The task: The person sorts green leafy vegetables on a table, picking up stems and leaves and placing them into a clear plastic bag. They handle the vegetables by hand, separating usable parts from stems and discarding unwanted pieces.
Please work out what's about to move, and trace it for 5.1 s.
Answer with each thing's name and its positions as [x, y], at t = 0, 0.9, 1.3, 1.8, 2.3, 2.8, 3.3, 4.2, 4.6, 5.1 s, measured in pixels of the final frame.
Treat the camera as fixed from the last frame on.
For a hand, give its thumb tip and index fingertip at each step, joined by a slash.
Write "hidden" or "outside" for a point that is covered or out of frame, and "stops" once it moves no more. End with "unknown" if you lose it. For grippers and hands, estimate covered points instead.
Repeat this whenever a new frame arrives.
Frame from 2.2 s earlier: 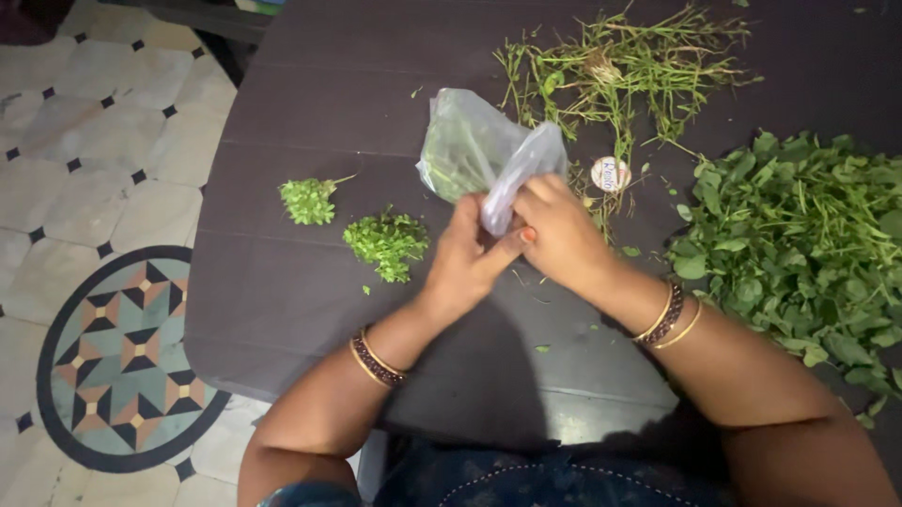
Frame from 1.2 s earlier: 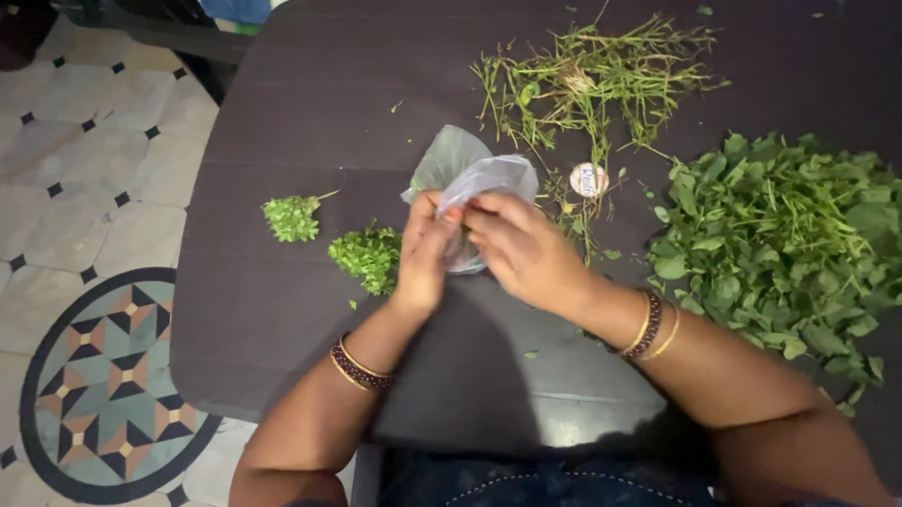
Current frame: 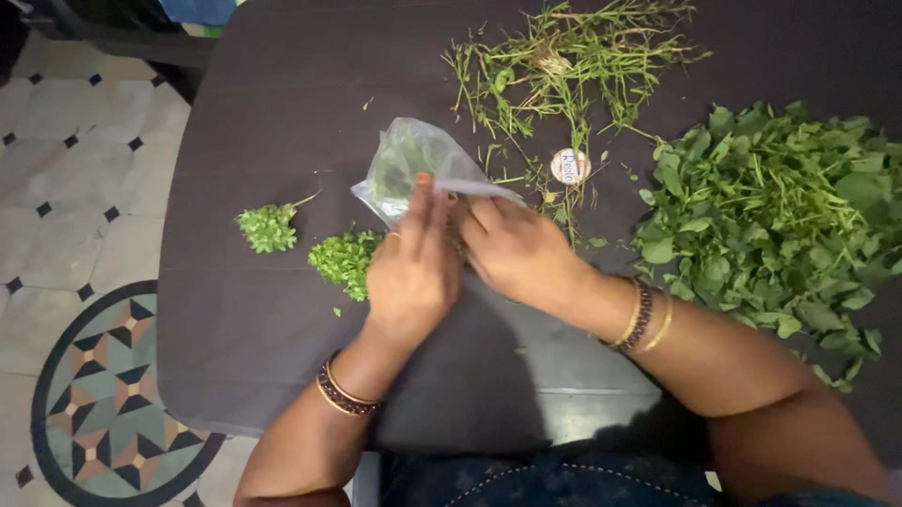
clear plastic bag: [423, 175] [421, 185] [425, 181] [432, 179] [440, 189] [424, 178] [428, 183] [412, 188] [406, 186] [406, 183]
left hand: [442, 239]/[434, 189] [433, 243]/[424, 174] [451, 237]/[434, 182] [463, 238]/[427, 174] [458, 251]/[436, 176] [458, 261]/[462, 187] [433, 235]/[399, 162] [442, 247]/[425, 178] [439, 255]/[435, 187] [452, 243]/[437, 176]
right hand: [472, 244]/[460, 213] [572, 157]/[570, 150] [577, 154]/[592, 141] [594, 112]/[596, 105] [565, 268]/[561, 247] [487, 232]/[468, 207] [591, 192]/[579, 191] [502, 236]/[494, 194] [473, 248]/[461, 232] [490, 235]/[464, 214]

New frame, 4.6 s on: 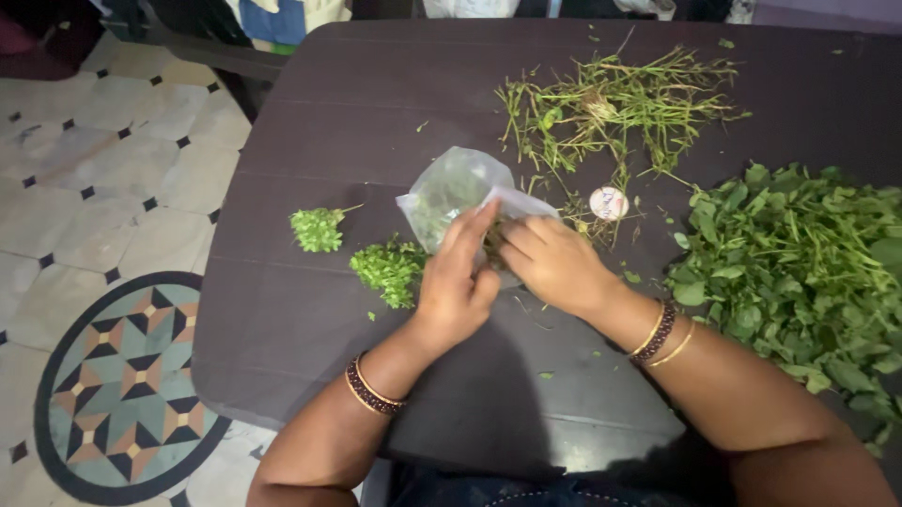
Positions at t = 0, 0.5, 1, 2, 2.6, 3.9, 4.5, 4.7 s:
clear plastic bag: [461, 200] [460, 197] [478, 192] [476, 193] [468, 208] [462, 198] [455, 196] [445, 194]
thin stems with pale roots: [590, 303] [590, 303] [582, 288] [571, 278] hidden hidden hidden hidden
left hand: [483, 269]/[490, 203] [496, 259]/[493, 193] [509, 257]/[504, 198] [519, 273]/[503, 203] [494, 271]/[504, 202] [505, 262]/[497, 191] [502, 262]/[484, 187] [500, 271]/[496, 196]
right hand: [514, 266]/[504, 250] [534, 255]/[510, 233] [598, 305]/[604, 296] [605, 312]/[602, 302] [539, 240]/[526, 221] [619, 198]/[636, 191] [546, 257]/[547, 245] [516, 247]/[497, 226]

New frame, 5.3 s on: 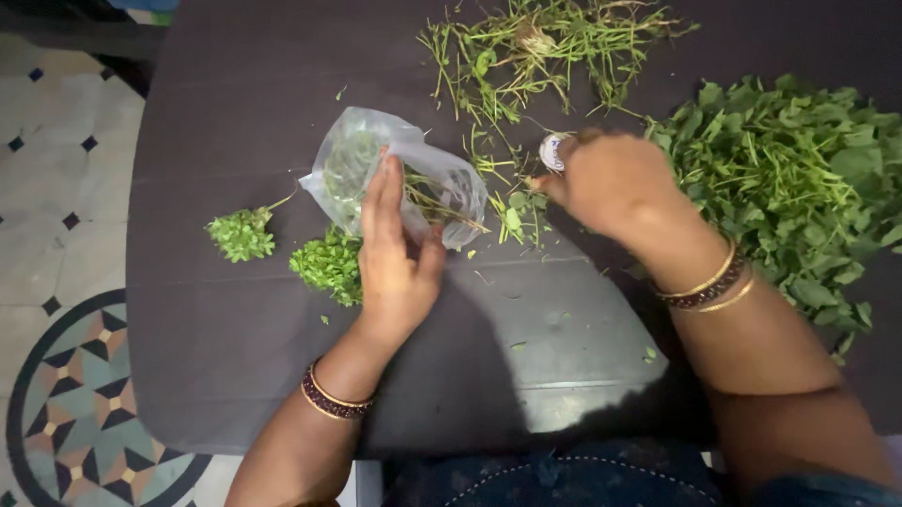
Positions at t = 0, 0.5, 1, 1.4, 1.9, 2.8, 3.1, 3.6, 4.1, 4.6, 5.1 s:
clear plastic bag: [392, 177] [385, 183] [390, 187] [378, 176] [401, 181] [394, 176] [389, 173] [409, 185] [409, 185] [403, 174] [387, 182]
pale root clump: [537, 42] [537, 42] [537, 42] [537, 42] [537, 42] [540, 142] hidden hidden hidden hidden hidden
small bunch of stem scraps: [519, 206] [501, 196] [514, 173] hidden hidden hidden hidden hidden hidden hidden hidden
long stem with brown root: hidden hidden hidden hidden hidden hidden hidden hidden hidden [523, 53] [565, 91]
left hand: [430, 231]/[388, 158] [434, 242]/[399, 167] [441, 245]/[407, 171] [442, 254]/[432, 178] [427, 247]/[403, 165] [432, 242]/[407, 163] [440, 243]/[416, 162] [474, 305]/[475, 263] [555, 477]/[585, 466] [479, 258]/[483, 219] [416, 230]/[392, 174]
right hand: [538, 181]/[569, 163] [518, 221]/[511, 207] [531, 185]/[528, 170] [431, 201]/[429, 185] [461, 190]/[444, 182] [538, 164]/[527, 133] [478, 196]/[444, 161] [554, 112]/[574, 71] [549, 134]/[543, 95] [559, 94]/[562, 47] [547, 114]/[542, 96]

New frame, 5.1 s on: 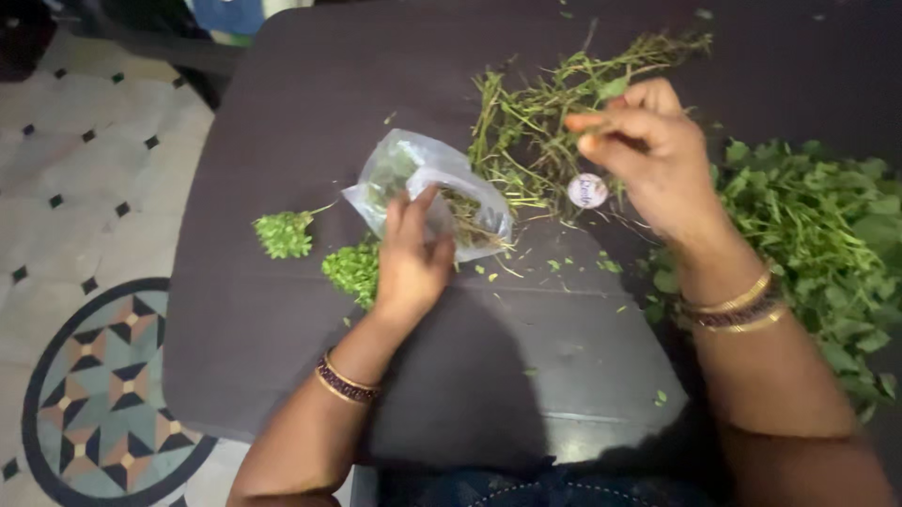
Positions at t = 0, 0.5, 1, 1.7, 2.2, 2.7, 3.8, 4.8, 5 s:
clear plastic bag: [423, 194] [411, 192] [418, 185] [438, 178] [444, 179] [439, 179] [433, 177] [448, 188] [445, 187]
long stem with brown root: [599, 127] [524, 264] [475, 272] hidden hidden hidden hidden hidden hidden
green stem: hidden hidden hidden hidden [551, 152] [582, 125] hidden hidden hidden
green stem: hidden hidden hidden hidden hidden hidden hidden [591, 231] [532, 245]
left hand: [443, 242]/[428, 187] [439, 258]/[442, 186] [454, 273]/[470, 209] [439, 259]/[430, 173] [447, 257]/[433, 176] [447, 263]/[431, 180] [455, 272]/[451, 188] [469, 272]/[450, 188] [469, 274]/[455, 192]
right hand: [581, 146]/[578, 129] [480, 231]/[473, 216] [471, 230]/[460, 214] [518, 209]/[497, 197] [538, 193]/[530, 168] [611, 164]/[604, 141] [506, 232]/[481, 213] [644, 256]/[648, 238] [562, 266]/[566, 263]

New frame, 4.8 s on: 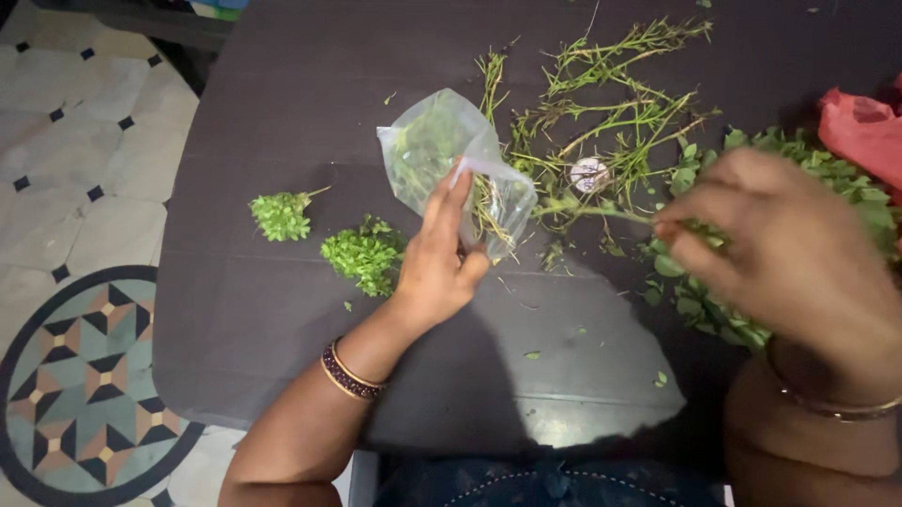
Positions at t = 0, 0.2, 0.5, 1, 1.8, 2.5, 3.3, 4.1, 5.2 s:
clear plastic bag: [454, 169] [451, 169] [444, 162] [447, 162] [448, 160] [445, 159] [445, 169] [441, 130] [436, 158]
green stem: [606, 213] [543, 227] hidden hidden hidden hidden hidden hidden hidden
long branched stem: hidden hidden hidden [573, 143] [572, 149] [584, 165] [477, 246] hidden hidden
left hand: [476, 255]/[459, 168] [477, 257]/[465, 172] [482, 265]/[485, 190] [494, 267]/[500, 196] [480, 246]/[454, 165] [473, 240]/[437, 157] [454, 249]/[445, 155] [479, 248]/[458, 176] [446, 236]/[419, 145]
right hand: [661, 238]/[664, 220] [574, 249]/[578, 246] [506, 231]/[519, 224] [482, 225]/[481, 211] [590, 166]/[579, 157] [648, 103]/[675, 36] [499, 277]/[506, 276] [491, 228]/[472, 209] [656, 87]/[651, 70]

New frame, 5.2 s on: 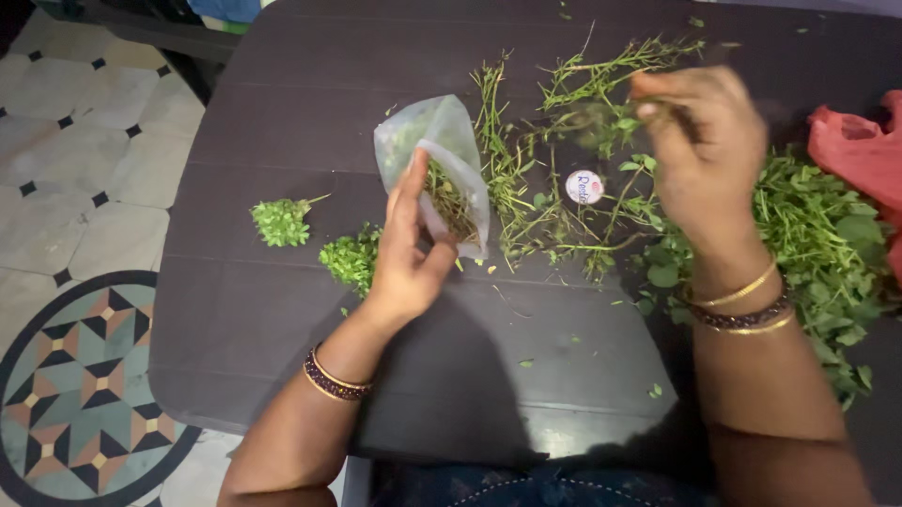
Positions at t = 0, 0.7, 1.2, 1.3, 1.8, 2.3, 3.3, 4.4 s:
clear plastic bag: [434, 166] [426, 168] [450, 177] [455, 172] [440, 164] [446, 169] [447, 161] [424, 154]
leafy stem with root: [613, 121] [469, 226] [475, 234] [476, 235] [483, 244] [483, 244] hidden hidden
left hand: [443, 242]/[417, 153] [448, 247]/[430, 158] [479, 300]/[499, 214] [487, 301]/[505, 217] [441, 248]/[415, 158] [465, 253]/[437, 162] [474, 277]/[474, 191] [448, 239]/[431, 152]
right hand: [647, 100]/[642, 84] [513, 261]/[503, 242] [493, 227]/[473, 196] [485, 229]/[469, 195] [588, 172]/[560, 162] [559, 204]/[548, 195] [488, 223]/[474, 188] [600, 221]/[580, 204]

